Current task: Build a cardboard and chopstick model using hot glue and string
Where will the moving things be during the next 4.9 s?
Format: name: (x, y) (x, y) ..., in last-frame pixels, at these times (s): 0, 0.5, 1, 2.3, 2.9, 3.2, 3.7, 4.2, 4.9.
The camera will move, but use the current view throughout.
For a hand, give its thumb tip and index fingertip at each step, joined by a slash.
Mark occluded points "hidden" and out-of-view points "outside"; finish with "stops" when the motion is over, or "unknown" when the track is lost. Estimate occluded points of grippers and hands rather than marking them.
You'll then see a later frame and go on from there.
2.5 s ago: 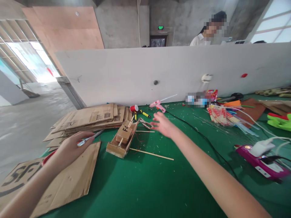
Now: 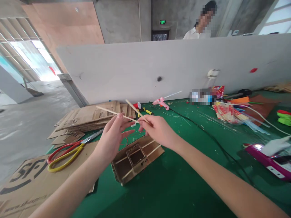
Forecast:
folded cardboard frame with chopstick: (136, 160) (129, 164) (136, 157) (125, 123) (131, 121) (131, 125) (133, 127) (131, 119) (131, 120)
small cardboard box marked F4: (136, 156) (135, 157) (136, 154) (125, 120) (134, 119) (134, 122) (135, 124) (130, 124) (131, 126)
loose wooden chopsticks: (130, 116) (103, 105) hidden (92, 133) stops
left hand: (126, 114)/(131, 117) (108, 106)/(111, 112) unknown
right hand: (140, 122)/(137, 126) (132, 143)/(130, 126) (160, 160)/(150, 143) (135, 140)/(134, 135) (140, 133)/(142, 135) (139, 136)/(143, 137) (140, 138)/(143, 139) (136, 141)/(139, 143) (136, 143)/(140, 143)

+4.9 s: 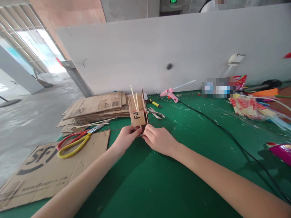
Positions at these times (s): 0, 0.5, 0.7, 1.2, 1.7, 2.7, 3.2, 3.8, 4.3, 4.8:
folded cardboard frame with chopstick: (138, 111) (139, 113) (142, 112) (141, 111) (140, 112) (148, 109) (150, 112) (150, 112) (140, 121) (144, 119)
small cardboard box marked F4: (138, 117) (138, 119) (141, 119) (141, 119) (141, 121) (148, 119) (147, 118) (151, 118) (139, 123) (140, 122)
left hand: (145, 129)/(144, 130) (143, 130)/(143, 131) (144, 132)/(144, 133) (146, 131)/(148, 131) (146, 132)/(146, 131) (151, 142)/(155, 137) (144, 135)/(144, 118) (146, 132)/(142, 118) (127, 119)/(133, 114) (128, 115)/(131, 113)
right hand: (143, 135)/(146, 136) (147, 128)/(145, 129) (150, 118)/(146, 107) (148, 122)/(141, 113) (149, 124)/(141, 115) (157, 115)/(149, 110) (157, 117)/(153, 115) (157, 121)/(150, 109) (158, 115)/(152, 116) (160, 116)/(156, 120)

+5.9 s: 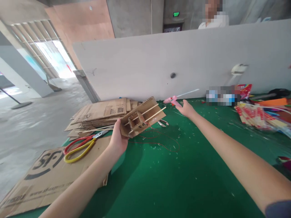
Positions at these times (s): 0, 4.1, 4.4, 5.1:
folded cardboard frame with chopstick: (141, 118) (127, 122) (132, 128) (145, 143)
small cardboard box marked F4: (136, 121) (130, 129) (137, 126) (152, 119)
pink hot glue gun: (173, 101) (175, 128) (168, 134) (168, 134)
right hand: (176, 105)/(181, 101) (187, 132)/(182, 130) (158, 137)/(152, 121) (156, 127)/(155, 113)

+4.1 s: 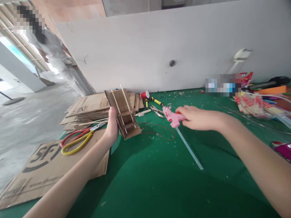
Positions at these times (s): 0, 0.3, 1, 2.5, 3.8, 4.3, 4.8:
folded cardboard frame with chopstick: (123, 113) (128, 119) (142, 132) (143, 124) hidden (140, 121) (139, 121)
small cardboard box marked F4: (127, 120) (133, 117) (149, 108) hidden hidden hidden hidden
pink hot glue gun: (173, 117) (165, 121) (165, 121) (190, 90) (152, 129) stops
right hand: (185, 121)/(180, 120) (155, 127)/(150, 111) (153, 117)/(152, 102) (180, 99)/(183, 101) (151, 141)/(164, 143) (151, 142)/(160, 144) (150, 142)/(155, 144)

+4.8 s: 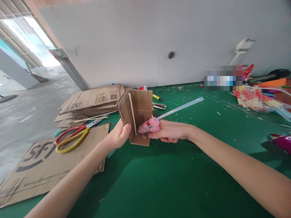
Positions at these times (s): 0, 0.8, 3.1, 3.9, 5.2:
pink hot glue gun: (150, 126) (149, 129) hidden (152, 130) (149, 136)
right hand: (149, 138)/(154, 139) (148, 140)/(144, 136) unknown

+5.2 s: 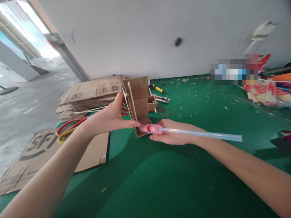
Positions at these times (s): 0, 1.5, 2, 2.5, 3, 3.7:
pink hot glue gun: (152, 129) (152, 128) (153, 125) (155, 122) (151, 125) (152, 123)
right hand: (152, 138)/(158, 139) (151, 136)/(151, 136) (150, 134)/(150, 135) (156, 129)/(150, 131) (150, 130)/(146, 130) (150, 128)/(153, 130)

